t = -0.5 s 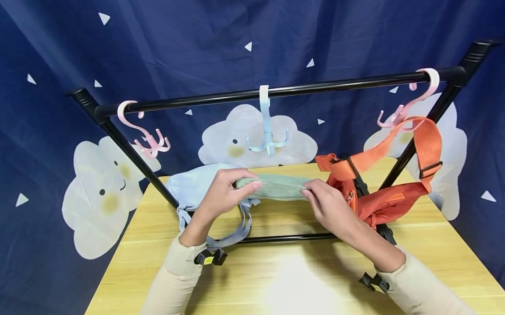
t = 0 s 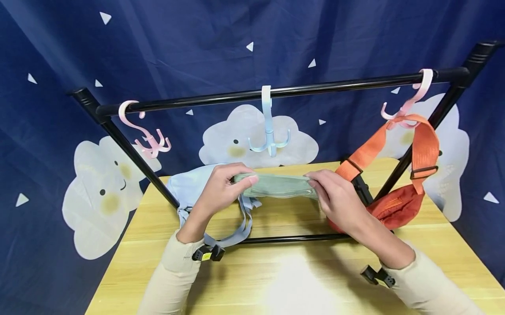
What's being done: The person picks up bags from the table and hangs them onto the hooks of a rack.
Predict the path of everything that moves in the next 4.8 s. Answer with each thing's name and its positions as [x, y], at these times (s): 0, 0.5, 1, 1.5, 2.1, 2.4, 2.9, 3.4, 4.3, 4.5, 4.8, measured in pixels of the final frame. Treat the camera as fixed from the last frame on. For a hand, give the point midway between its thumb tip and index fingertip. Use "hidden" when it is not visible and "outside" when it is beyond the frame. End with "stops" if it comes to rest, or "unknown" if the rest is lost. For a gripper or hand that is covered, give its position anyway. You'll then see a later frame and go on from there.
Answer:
green corduroy bag: [281, 186] [282, 187] [283, 189] [281, 190] [282, 191] [284, 190] [285, 189] [286, 194] [290, 200] [292, 203] [294, 206]
left hand: [256, 179] [253, 172] [249, 162] [248, 156] [246, 142] [245, 134] [245, 130] [246, 134] [255, 149] [257, 151] [261, 154]
right hand: [306, 180] [312, 170] [316, 164] [319, 160] [321, 152] [320, 146] [317, 142] [316, 145] [322, 152] stops

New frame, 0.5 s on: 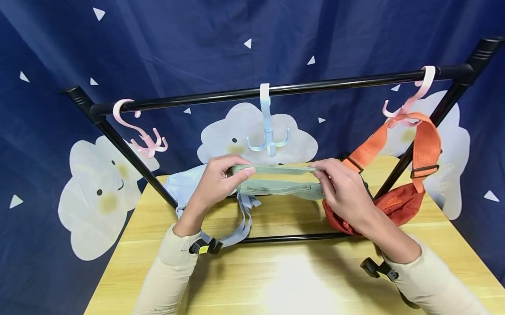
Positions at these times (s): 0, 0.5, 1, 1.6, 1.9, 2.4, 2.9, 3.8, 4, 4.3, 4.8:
green corduroy bag: [281, 187] [282, 189] [281, 190] [281, 191] [284, 191] [284, 190] [285, 194] [289, 200] [291, 203] [293, 206] [296, 209]
left hand: [252, 171] [247, 162] [247, 155] [244, 141] [243, 133] [243, 129] [245, 133] [253, 148] [256, 151] [260, 153] [269, 157]
right hand: [312, 170] [316, 164] [318, 160] [321, 151] [319, 145] [317, 141] [316, 144] [322, 152] [322, 153] [320, 155] [316, 163]

